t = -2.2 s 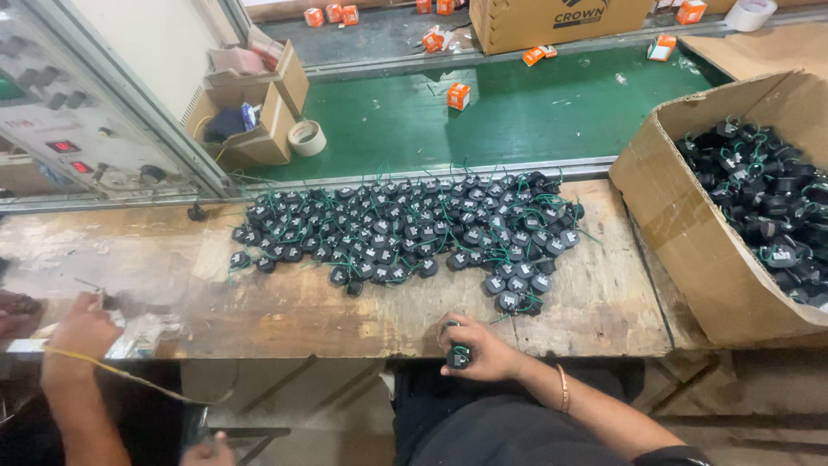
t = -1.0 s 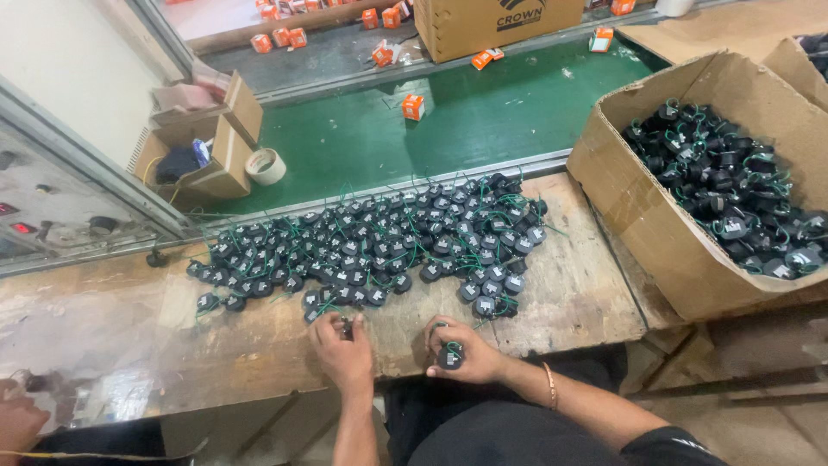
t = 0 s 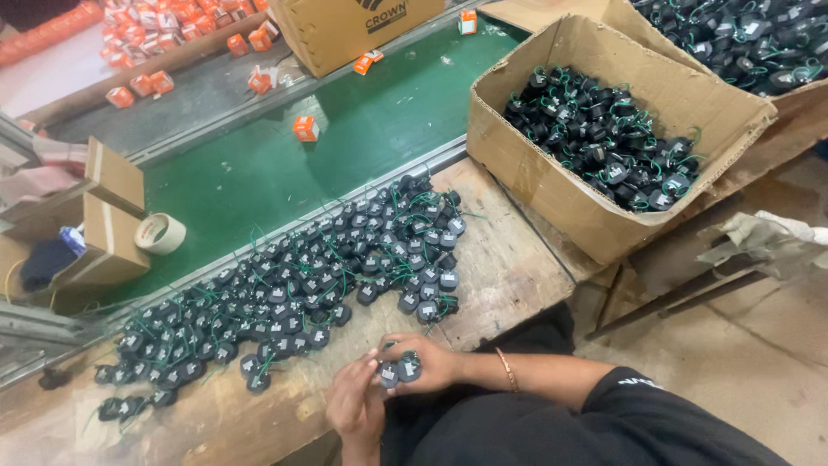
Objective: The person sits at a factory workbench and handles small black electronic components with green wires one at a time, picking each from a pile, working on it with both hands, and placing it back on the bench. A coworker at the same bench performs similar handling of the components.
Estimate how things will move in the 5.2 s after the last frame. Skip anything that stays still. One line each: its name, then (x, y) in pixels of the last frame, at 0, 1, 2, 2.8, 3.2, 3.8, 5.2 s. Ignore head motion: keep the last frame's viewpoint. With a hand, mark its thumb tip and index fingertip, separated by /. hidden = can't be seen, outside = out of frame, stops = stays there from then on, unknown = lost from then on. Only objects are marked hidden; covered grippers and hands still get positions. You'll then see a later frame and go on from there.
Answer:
bunch of black components with green wires: (406, 368) (409, 344) (398, 337) (404, 340) (400, 345) (407, 339) (401, 343)
black component with green wire: (387, 374) (398, 345) (390, 330) hidden hidden hidden hidden
black component with green wire: (318, 338) (321, 342) (327, 361) (329, 360) (329, 360) (329, 360) (382, 346)
black component with green wire: (300, 343) (300, 343) (300, 343) (382, 356) (379, 359) (396, 357) (390, 365)
left hand: (370, 371)/(371, 361) (327, 344)/(303, 340) (312, 353)/(305, 346) (378, 356)/(375, 358) (370, 355)/(368, 347) (326, 377)/(311, 353) (365, 365)/(351, 366)
right hand: (394, 394)/(381, 366) (407, 365)/(387, 344) (402, 350)/(380, 328) (394, 362)/(385, 334) (393, 370)/(383, 342) (411, 351)/(392, 328) (406, 358)/(390, 327)

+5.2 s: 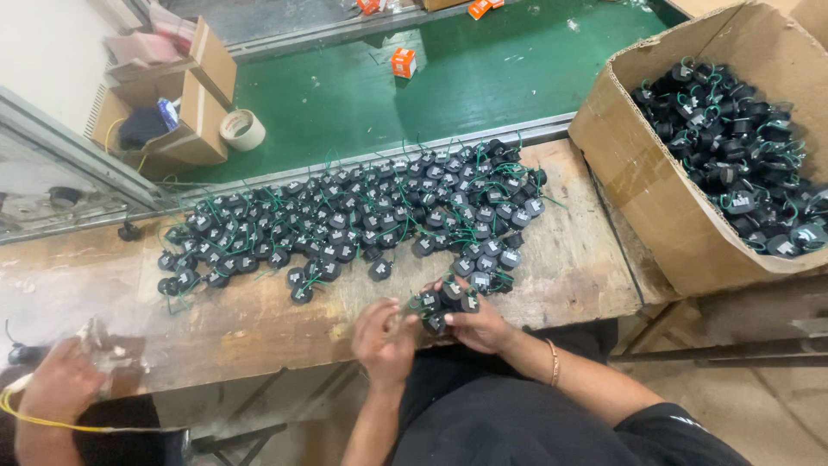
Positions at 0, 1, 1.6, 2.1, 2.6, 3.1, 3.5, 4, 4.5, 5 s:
bunch of black components with green wires: (446, 304) (435, 306) (444, 305) (440, 309) (466, 306) (733, 64) hidden hidden hidden hidden
black component with green wire: (380, 269) (367, 297) (434, 309) (435, 299) hidden hidden hidden hidden hidden hidden
black component with green wire: hidden hidden hidden hidden (330, 269) (330, 269) (330, 269) (343, 285) (357, 300) (431, 321)
black component with green wire: (301, 294) (301, 294) (301, 294) (301, 294) (301, 294) (301, 294) (301, 294) (385, 271) (395, 273) (395, 273)
left hand: (407, 314)/(394, 310) (361, 299)/(359, 283) (429, 296)/(425, 286) (430, 312)/(414, 313) (353, 290)/(346, 284) (365, 287)/(351, 278) (330, 295)/(292, 294) (384, 292)/(365, 270) (354, 298)/(343, 289) (417, 313)/(418, 307)
right hand: (448, 320)/(439, 286) (445, 316)/(425, 278) (442, 317)/(425, 279) (426, 338)/(429, 281) (467, 329)/(455, 281) (778, 19)/(753, 16) (490, 241)/(491, 212) (424, 343)/(410, 329) (428, 328)/(414, 300) (431, 336)/(419, 307)

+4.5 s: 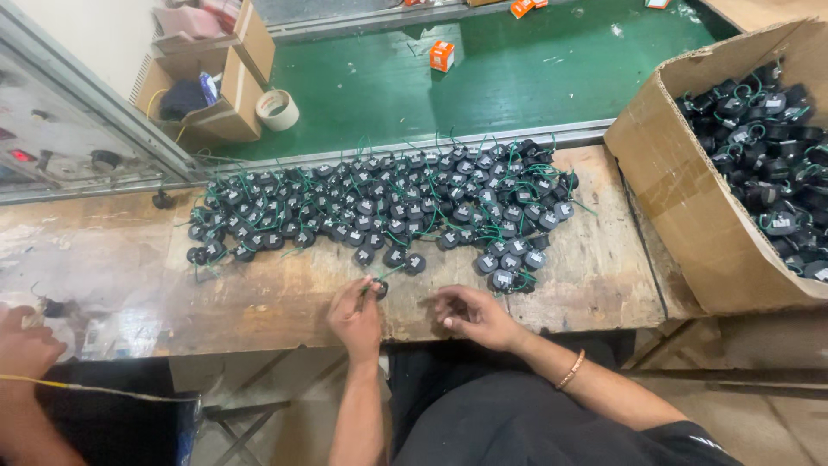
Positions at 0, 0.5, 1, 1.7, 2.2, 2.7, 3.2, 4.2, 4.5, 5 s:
black component with green wire: (378, 287) (450, 315) (453, 320) (457, 320) (458, 316) hidden hidden hidden hidden hidden
black component with green wire: (414, 263) (414, 263) (414, 263) (414, 263) (418, 271) (457, 315) (456, 325) (464, 313) hidden hidden
black component with green wire: (364, 256) (364, 256) (364, 256) (364, 256) (364, 256) (364, 256) (364, 256) (356, 274) (460, 322) (457, 316)
left hand: (375, 285)/(365, 275) (437, 305)/(439, 300) (429, 307)/(424, 303) (421, 293)/(423, 279) (417, 288)/(418, 276) (448, 301)/(448, 293) (451, 317)/(432, 312) (354, 276)/(354, 259) (447, 314)/(459, 298) (447, 329)/(443, 314)
right hand: (446, 322)/(434, 293) (447, 330)/(438, 301) (444, 336)/(439, 313) (444, 334)/(435, 314) (446, 330)/(439, 311) (446, 332)/(438, 304) (447, 342)/(443, 318) (449, 323)/(440, 310) (451, 341)/(442, 308) (453, 329)/(450, 307)

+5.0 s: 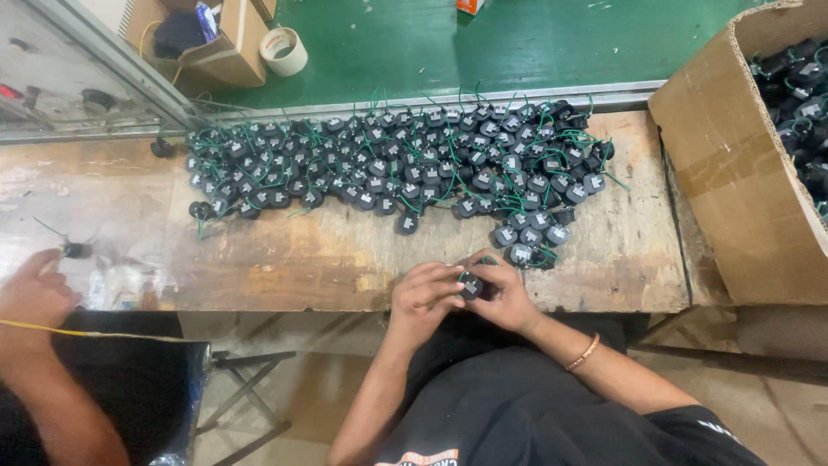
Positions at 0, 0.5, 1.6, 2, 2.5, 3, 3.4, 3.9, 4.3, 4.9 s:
black component with green wire: (470, 286) (484, 299) (487, 295) (486, 294) (488, 300) (495, 270) (497, 268) (497, 267) (504, 266) hidden
black component with green wire: (406, 223) (407, 223) (468, 290) (464, 286) (464, 296) (477, 262) (478, 260) (477, 254) (486, 256) hidden
black component with green wire: hidden hidden (383, 202) (383, 202) (383, 202) (379, 218) (376, 230) (442, 278) (465, 274) (471, 269)
left hand: (459, 300)/(456, 284) (428, 246)/(417, 239) (461, 281)/(462, 273) (454, 294)/(448, 285) (394, 224)/(382, 215) (395, 220)/(362, 195) (393, 219)/(367, 203) (436, 253)/(427, 244) (452, 279)/(449, 270) (412, 231)/(394, 212)
right hand: (464, 299)/(462, 277) (458, 311)/(476, 292) (460, 308)/(460, 271) (457, 309)/(456, 279) (461, 319)/(454, 293) (484, 279)/(466, 260) (484, 277)/(467, 259) (484, 275)/(468, 250) (479, 277)/(474, 255) (491, 268)/(474, 244)

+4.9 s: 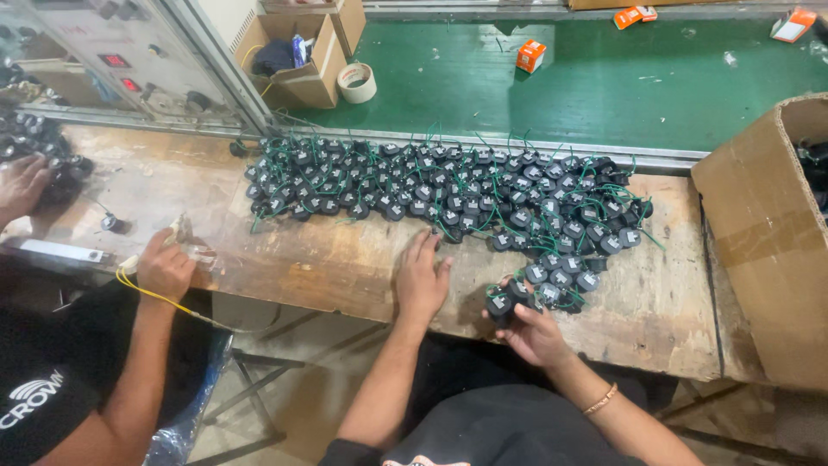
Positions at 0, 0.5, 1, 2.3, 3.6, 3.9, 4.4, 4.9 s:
black component with green wire: (433, 239) (422, 274) (484, 316) (499, 317) (518, 317) (523, 314) hidden hidden
bunch of black components with green wires: (510, 299) (514, 293) (508, 304) (511, 305) (501, 306) (500, 303) (501, 304) (495, 307)
black component with green wire: hidden hidden hidden hidden (438, 237) (410, 241) (484, 307) (491, 294)
left hand: (447, 260)/(434, 239) (427, 283)/(424, 255) (488, 301)/(488, 294) (494, 299)/(495, 295) (424, 239)/(423, 227) (403, 235)/(387, 219) (482, 288)/(483, 279) (489, 306)/(475, 302)
right hand: (519, 307)/(505, 281) (525, 301)/(512, 276) (502, 317)/(505, 279) (502, 326)/(498, 290) (501, 321)/(494, 284) (509, 311)/(496, 272) (492, 320)/(486, 274) (472, 325)/(492, 281)

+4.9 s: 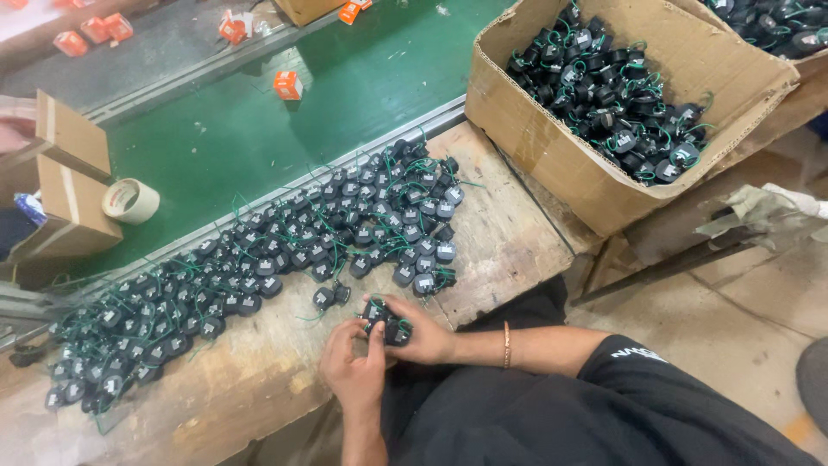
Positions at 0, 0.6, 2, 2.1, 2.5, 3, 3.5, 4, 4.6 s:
black component with green wire: (323, 298) (323, 298) (380, 334) (392, 338) (392, 320) (394, 342) (398, 327) stops
black component with green wire: (342, 294) (342, 294) (342, 294) (342, 294) (342, 294) (342, 294) (318, 320) (391, 331) (388, 328)
left hand: (378, 326)/(364, 332) (315, 317)/(299, 309) (362, 320)/(355, 316) (375, 318)/(377, 314) (390, 323)/(377, 322) (327, 305)/(308, 299) (333, 318)/(306, 316) (382, 329)/(383, 325) (384, 338)/(372, 336)
right hand: (380, 350)/(370, 301) (395, 341)/(376, 283) (392, 352)/(370, 312) (391, 355)/(376, 335) (391, 338)/(385, 327) (387, 360)/(376, 343) (391, 347)/(371, 318) (397, 350)/(377, 315) (391, 356)/(380, 330)

